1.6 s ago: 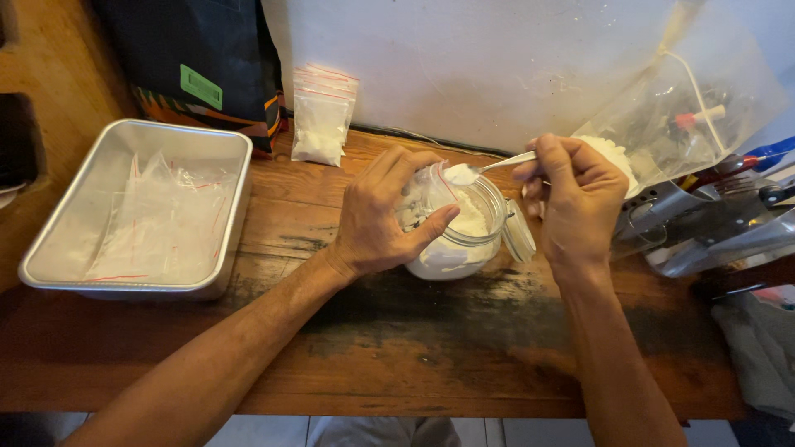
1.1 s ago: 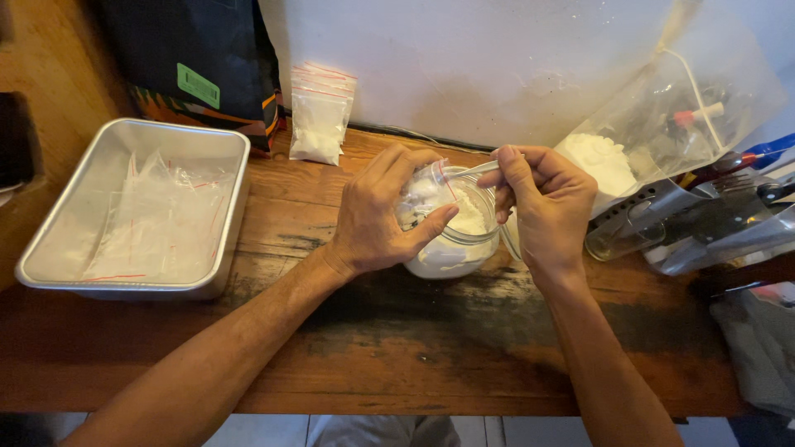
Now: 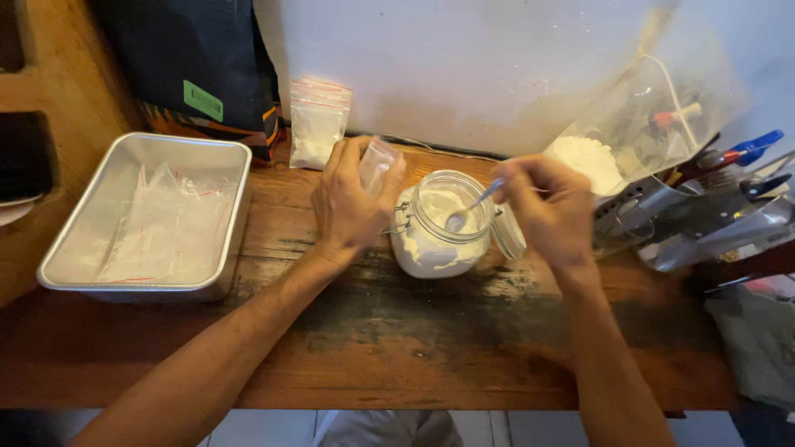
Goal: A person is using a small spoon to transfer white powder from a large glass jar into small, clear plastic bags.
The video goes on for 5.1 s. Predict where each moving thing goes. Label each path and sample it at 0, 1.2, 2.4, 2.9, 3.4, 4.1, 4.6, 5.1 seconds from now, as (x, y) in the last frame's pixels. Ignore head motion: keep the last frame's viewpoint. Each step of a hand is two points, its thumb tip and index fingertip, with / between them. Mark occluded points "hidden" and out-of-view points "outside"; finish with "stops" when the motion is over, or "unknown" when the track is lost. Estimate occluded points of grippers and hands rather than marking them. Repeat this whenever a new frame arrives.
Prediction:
small metal spoon: (482, 199) (483, 207) (471, 203) (471, 209) (468, 212) (476, 203) (512, 174) (514, 173)
small clear zip bag with red seal: (378, 168) (368, 223) (379, 255) (379, 255) (379, 255) (371, 207) (414, 172) (430, 193)
left hand: (406, 162)/(380, 148) (399, 239)/(386, 187) unknown
right hand: (503, 161)/(496, 168) (492, 179)/(489, 185) (479, 175)/(480, 178) (478, 181)/(479, 182) (478, 190)/(479, 195) (497, 170)/(485, 176) (547, 151)/(534, 156) (565, 147)/(548, 154)

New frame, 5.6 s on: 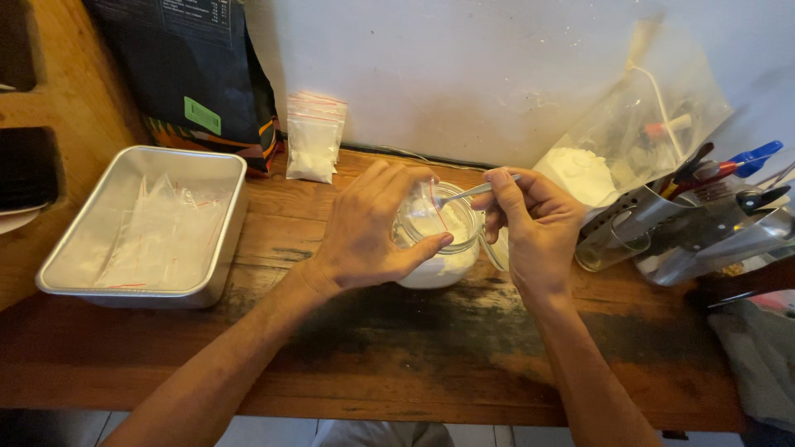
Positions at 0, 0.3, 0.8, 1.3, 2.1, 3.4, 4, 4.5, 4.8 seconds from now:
small metal spoon: (465, 194) (461, 196) (469, 190) (489, 167) (460, 214) (481, 201) (474, 201) (503, 186) (501, 175)
small clear zip bag with red seal: (419, 207) (420, 211) (421, 211) (405, 193) (385, 177) (357, 291) (385, 228) (402, 204) (419, 199)
left hand: (447, 238)/(437, 180) (448, 242)/(439, 183) (449, 240)/(437, 183) (434, 209)/(418, 161) (414, 186)/(403, 147) (398, 304)/(360, 242) (427, 257)/(395, 186) (442, 226)/(418, 162) (450, 221)/(439, 158)
right hand: (499, 173)/(492, 174) (498, 173)/(490, 175) (496, 174)/(489, 173) (545, 162)/(525, 159) (467, 192)/(462, 192) (511, 174)/(501, 178) (499, 175)/(494, 177) (544, 169)/(529, 171) (543, 152)/(528, 156)

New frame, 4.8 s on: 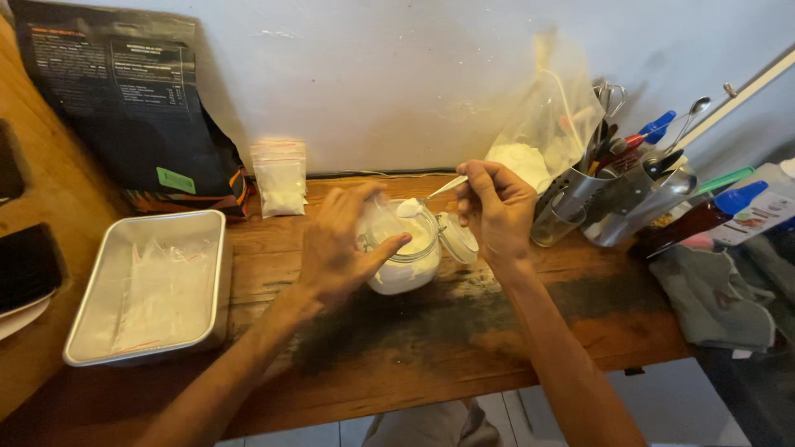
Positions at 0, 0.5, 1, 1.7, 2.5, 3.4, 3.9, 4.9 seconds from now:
small metal spoon: (442, 189) (410, 199) (405, 204) (398, 203) (393, 233) (436, 202) (409, 194) (395, 225)
small clear zip bag with red seal: (376, 223) (382, 225) (376, 231) (367, 229) (339, 210) (367, 225) (368, 227) (330, 203)
left hand: (405, 238)/(385, 188) (408, 243)/(390, 192) (405, 241)/(386, 195) (395, 228)/(374, 189) (364, 207)/(334, 173) (396, 229)/(370, 186) (397, 235)/(373, 190) (344, 198)/(335, 173)
right hand: (472, 164)/(462, 169) (431, 174)/(425, 178) (425, 177)/(420, 181) (426, 181)/(422, 179) (392, 214)/(393, 218) (465, 176)/(458, 181) (437, 169)/(433, 174) (400, 204)/(401, 209)

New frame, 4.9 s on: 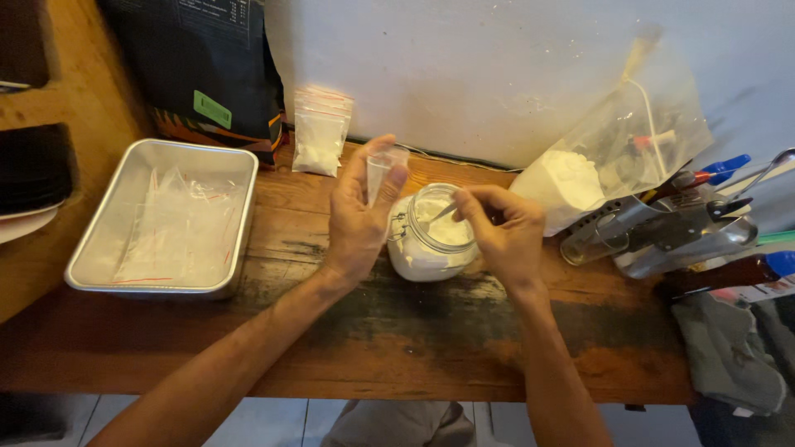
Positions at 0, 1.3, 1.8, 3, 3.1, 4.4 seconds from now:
small metal spoon: (445, 211) (470, 182) (474, 177) (483, 200) (487, 198) (481, 200)
small clear zip bag with red seal: (384, 173) (419, 208) (416, 205) (407, 197) (410, 200) (411, 205)
left hand: (404, 171)/(394, 141) (452, 223)/(435, 167) (448, 218)/(430, 164) (443, 211)/(426, 162) (446, 213)/(428, 163) (448, 217)/(427, 164)
right hand: (456, 191)/(455, 196) (509, 159)/(499, 163) (518, 161)/(508, 163) (513, 175)/(507, 181) (522, 172)/(515, 178) (511, 177)/(507, 184)

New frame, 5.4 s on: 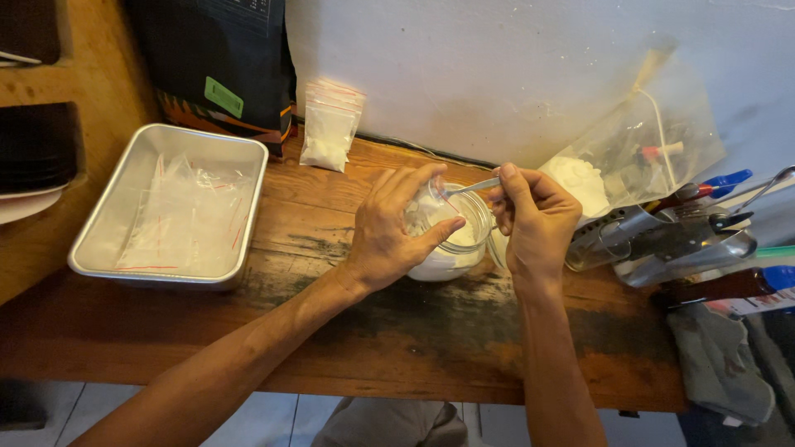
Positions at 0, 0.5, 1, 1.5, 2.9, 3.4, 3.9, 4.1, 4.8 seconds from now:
small metal spoon: (472, 187) (474, 189) (467, 207) (490, 202) (468, 190) (467, 193) (467, 192) (467, 195) (456, 224)
small clear zip bag with red seal: (426, 206) (426, 207) (411, 188) (420, 197) (427, 208) (426, 208) (426, 208) (425, 208) (404, 184)
left hand: (463, 221)/(448, 165) (463, 222)/(446, 167) (443, 196)/(422, 153) (456, 209)/(437, 160) (462, 220)/(447, 167) (463, 220)/(447, 166) (463, 221)/(448, 167) (462, 221)/(447, 170) (440, 185)/(419, 150)
right hand: (507, 167)/(500, 172) (509, 168)/(502, 173) (490, 185)/(485, 192) (523, 179)/(515, 184) (499, 169)/(493, 175) (500, 170)/(494, 175) (501, 174)/(494, 176) (502, 174)/(496, 176) (460, 200)/(459, 209)

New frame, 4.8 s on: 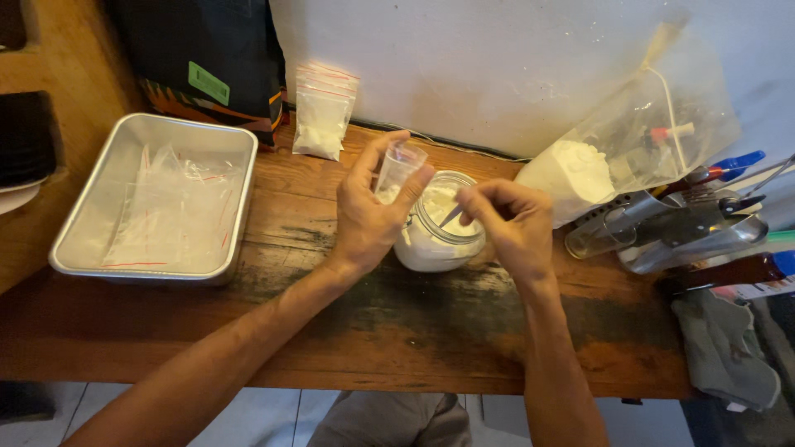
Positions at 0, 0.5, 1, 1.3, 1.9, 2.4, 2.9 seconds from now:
small metal spoon: (453, 214) (480, 191) (485, 190) (485, 190) (474, 170) (473, 173) (510, 168)
small clear zip bag with red seal: (397, 173) (414, 188) (418, 192) (419, 192) (421, 197) (421, 197) (391, 172)
left hand: (436, 173)/(413, 136) (454, 199)/(432, 145) (457, 204)/(435, 149) (457, 205)/(436, 149) (458, 211)/(439, 153) (458, 210)/(440, 154) (423, 173)/(403, 133)
right hand: (458, 188)/(457, 197) (512, 168)/(505, 176) (516, 166)/(510, 172) (514, 168)/(510, 175) (512, 143)/(504, 151) (512, 149)/(503, 154) (553, 155)/(541, 161)

